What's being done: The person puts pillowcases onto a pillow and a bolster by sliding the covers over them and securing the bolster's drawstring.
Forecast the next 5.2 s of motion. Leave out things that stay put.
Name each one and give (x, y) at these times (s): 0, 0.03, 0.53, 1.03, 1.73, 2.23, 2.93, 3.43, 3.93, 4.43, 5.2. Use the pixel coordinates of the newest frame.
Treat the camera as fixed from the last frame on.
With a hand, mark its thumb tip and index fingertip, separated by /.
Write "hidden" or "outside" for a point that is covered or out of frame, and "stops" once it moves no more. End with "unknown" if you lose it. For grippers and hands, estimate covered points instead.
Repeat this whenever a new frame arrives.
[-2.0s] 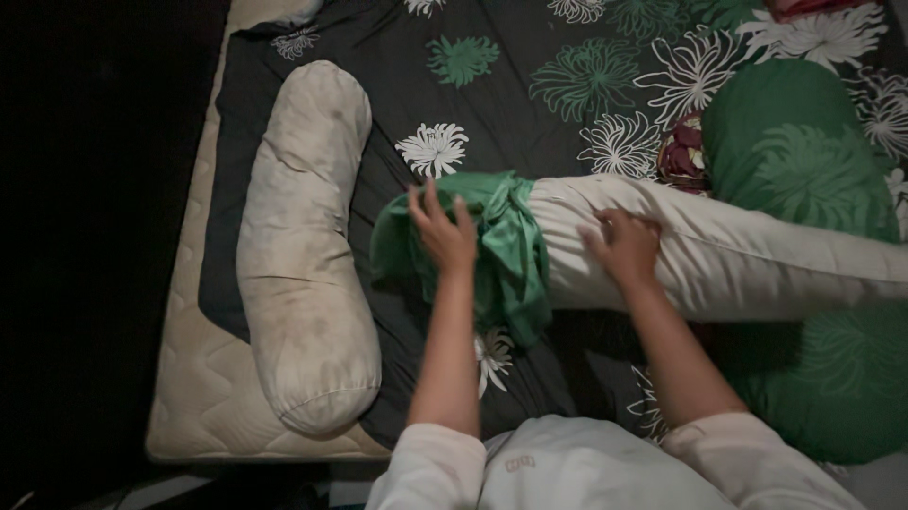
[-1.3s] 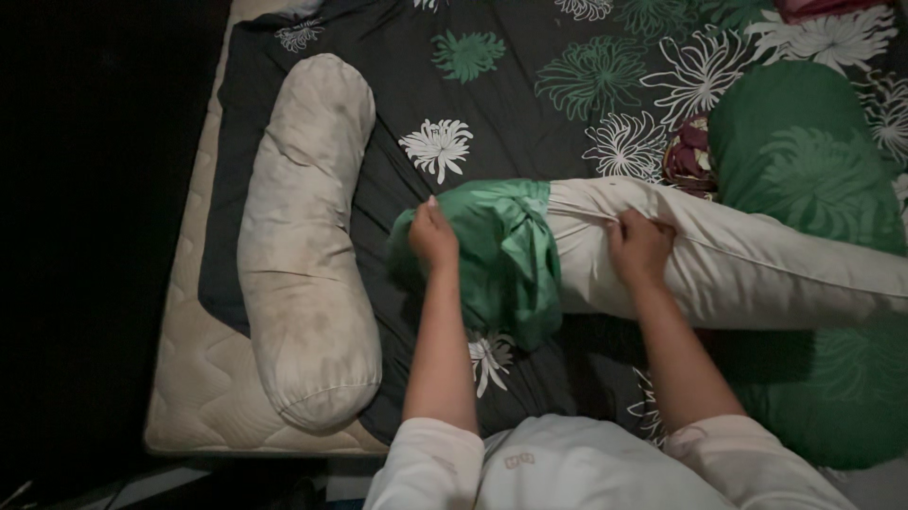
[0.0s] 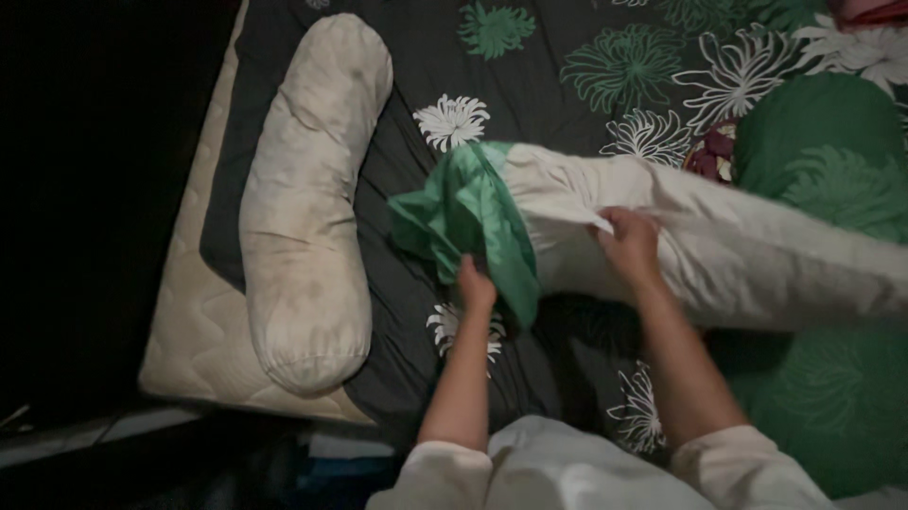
white rectangular pillow: (681, 241) (677, 234) (615, 215) (582, 216) (618, 221) (598, 213) (616, 214) (619, 212) (604, 224) (594, 223) (602, 214)
green pillowcase: (468, 224) (466, 222) (447, 283) (452, 290) (485, 274) (477, 252) (486, 242) (490, 246) (483, 283) (467, 286) (473, 290)
left hand: (479, 263)/(473, 254) (474, 263)/(468, 254) (435, 256)/(437, 264) (439, 265)/(433, 268) (524, 341)/(506, 330) (503, 279)/(500, 262) (486, 282)/(480, 269) (455, 288)/(456, 285) (478, 305)/(468, 304) (490, 300)/(486, 299) (482, 273)/(464, 266)
right hand: (592, 228)/(598, 218) (590, 226)/(594, 217) (531, 205)/(526, 200) (509, 293)/(521, 291) (565, 252)/(553, 261) (578, 277)/(566, 319) (590, 234)/(578, 241) (610, 237)/(597, 244) (588, 272)/(583, 293) (521, 305)/(524, 313) (516, 290)/(518, 301)

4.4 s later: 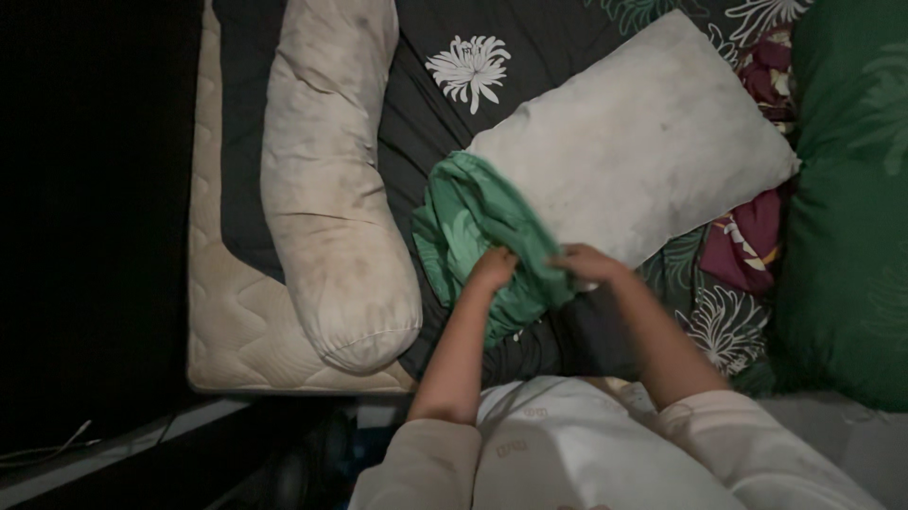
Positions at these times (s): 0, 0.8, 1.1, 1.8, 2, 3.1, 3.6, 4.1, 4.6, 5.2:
white rectangular pillow: (624, 159) (635, 148) (638, 148) (664, 117) (681, 110) (671, 130) (673, 110) (644, 126) (627, 108) (611, 87)
green pillowcase: (490, 241) (497, 245) (504, 258) (526, 254) (535, 243) (534, 236) (524, 196) (501, 216) (484, 192) (478, 157)
left hand: (515, 253)/(511, 252) (504, 226)/(484, 221) (478, 190)/(466, 186) (481, 172)/(489, 174) (496, 169)/(502, 173) (498, 166)/(498, 178) (491, 114)/(497, 129) (468, 152)/(466, 149) (527, 241)/(505, 234) (488, 179)/(484, 186)
right hand: (549, 256)/(552, 263) (543, 241)/(546, 252) (531, 177)/(538, 172) (529, 160)/(539, 158) (523, 153)/(526, 146) (553, 158)/(568, 156) (598, 99)/(594, 104) (551, 151)/(550, 162) (557, 225)/(571, 238) (565, 135)/(561, 146)

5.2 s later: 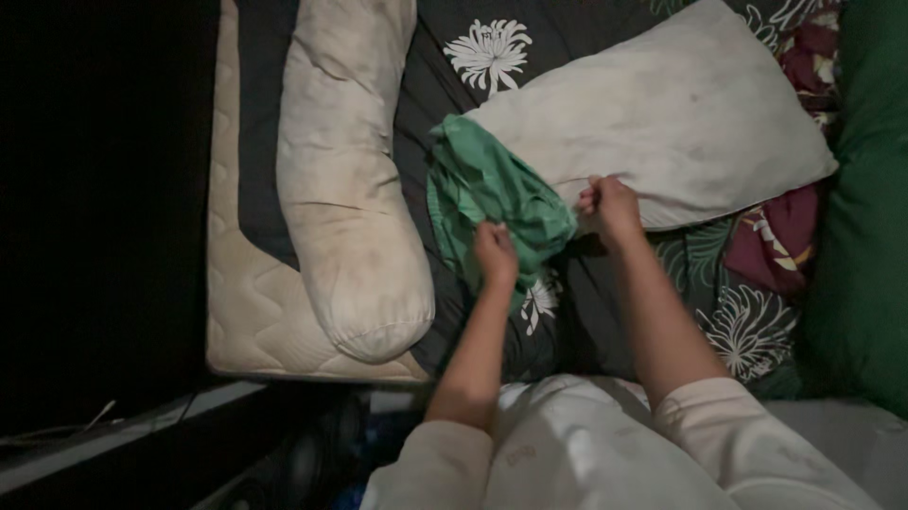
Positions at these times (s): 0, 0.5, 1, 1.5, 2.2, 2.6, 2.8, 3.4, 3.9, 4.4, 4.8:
white rectangular pillow: (653, 130) (656, 132) (650, 131) (661, 130) (658, 133) (667, 140) (667, 141) (653, 141) (654, 140) (653, 142) (667, 148)
green pillowcase: (494, 201) (499, 190) (491, 183) (493, 182) (488, 186) (493, 176) (492, 182) (488, 201) (486, 209) (481, 212) (493, 209)
left hand: (505, 226)/(499, 233) (535, 241)/(506, 241) (527, 217)/(515, 218) (515, 219)/(506, 228) (514, 222)/(494, 207) (535, 203)/(519, 188) (532, 205)/(521, 205) (515, 221)/(501, 224) (478, 246)/(472, 245) (474, 230)/(468, 229) (496, 231)/(501, 227)
right hand: (595, 179)/(589, 192) (612, 165)/(603, 169) (582, 192)/(582, 220) (591, 183)/(581, 196) (599, 176)/(589, 193) (549, 212)/(585, 185) (566, 204)/(578, 185) (571, 209)/(581, 206) (599, 192)/(611, 191) (580, 227)/(590, 219) (537, 214)/(538, 216)

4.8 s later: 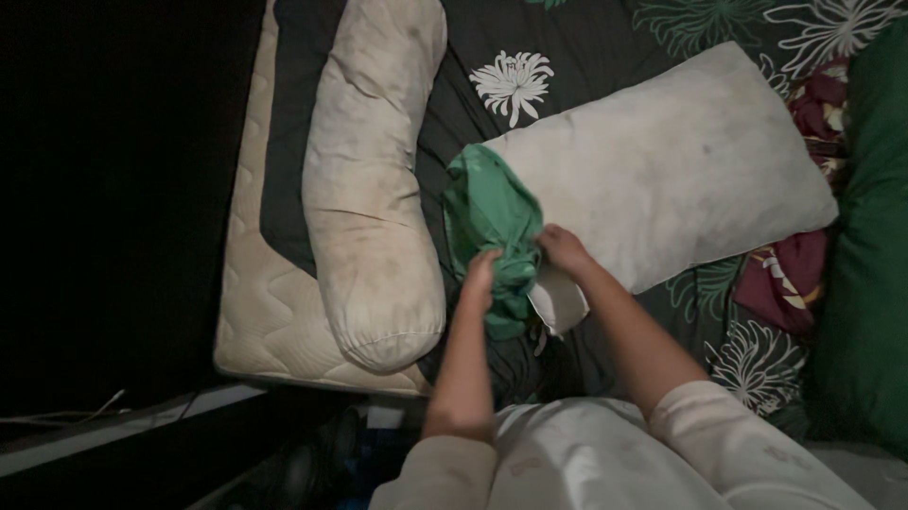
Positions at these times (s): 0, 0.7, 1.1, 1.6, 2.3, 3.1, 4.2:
white rectangular pillow: (655, 177) (666, 192) stops
green pillowcase: (494, 229) (509, 233) (521, 230) (527, 187) (624, 232) (791, 447) outside
left hand: (495, 251)/(500, 249) (503, 229)/(493, 213) (464, 218)/(479, 210) (451, 172)/(488, 153) (508, 172)/(533, 171) (718, 373)/(719, 345) outside
right hand: (535, 235)/(536, 239) (560, 220)/(536, 221) (582, 194)/(552, 192) (593, 195)/(572, 195) (682, 188)/(650, 169) (821, 379)/(785, 340) outside

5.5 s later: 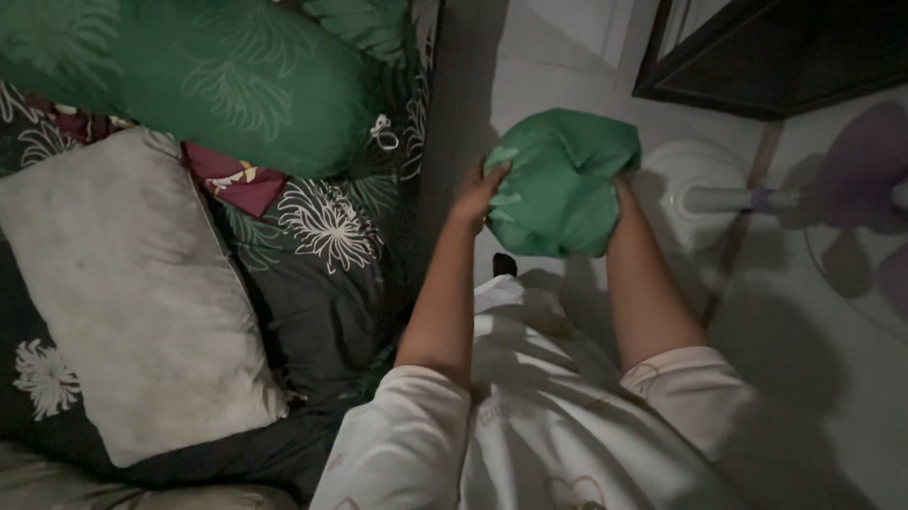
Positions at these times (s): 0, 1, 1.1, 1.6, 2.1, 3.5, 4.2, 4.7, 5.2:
white rectangular pillow: (139, 297) (139, 297) (139, 297) (139, 297) (139, 297) outside outside stops
green pillowcase: (559, 181) (509, 151) (509, 151) (509, 151) (509, 151) hidden hidden hidden hidden
green-covered bolster with drawstring: (184, 78) (184, 78) (184, 78) (184, 78) (184, 78) (184, 78) (184, 78) outside outside
left hand: (508, 165)/(487, 156) (472, 156)/(475, 153) (464, 152)/(469, 143) (382, 122)/(390, 120) (269, 127)/(271, 127) (32, 276)/(31, 279) (198, 93)/(191, 93) (238, 50)/(233, 50) (198, 65)/(213, 68)
right hand: (592, 147)/(575, 152) (560, 140)/(557, 143) (551, 133)/(547, 135) (467, 83)/(461, 84) (358, 49)/(359, 57) (130, 91)/(122, 84) outside outside outside

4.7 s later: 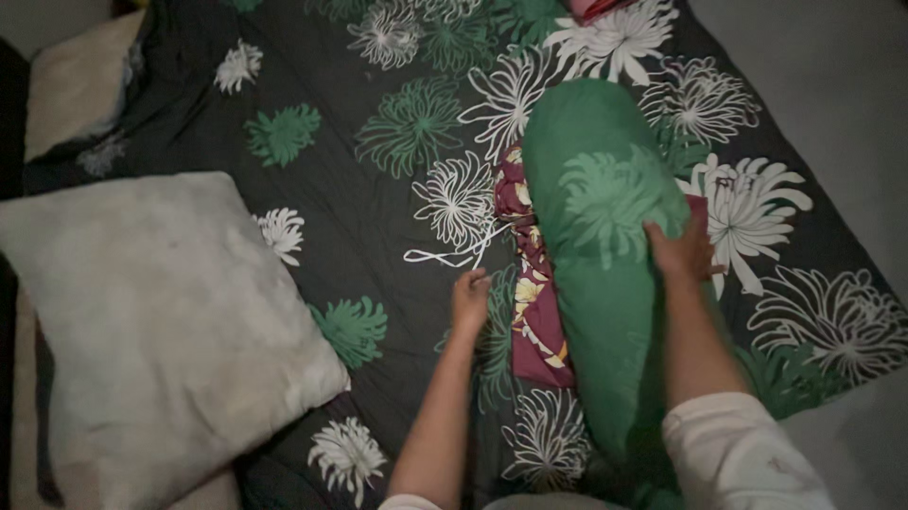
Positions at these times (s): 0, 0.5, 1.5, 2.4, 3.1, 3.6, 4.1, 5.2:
green-covered bolster with drawstring: (624, 269) (576, 248) (437, 197) (397, 252) (405, 266) (397, 258) (397, 255) (407, 260)
left hand: (486, 281)/(482, 273) (452, 268)/(457, 269) (321, 305)/(295, 282) (402, 313)/(373, 285) (351, 290)/(348, 267) (390, 299)/(353, 251) (412, 305)/(365, 252) (407, 304)/(398, 262)
right hand: (645, 229)/(699, 218) (555, 221)/(556, 202) (454, 243)/(459, 234) (402, 269)/(408, 253) (406, 259)/(414, 270) (465, 224)/(470, 233) (396, 283)/(403, 268) (464, 200)/(462, 198)

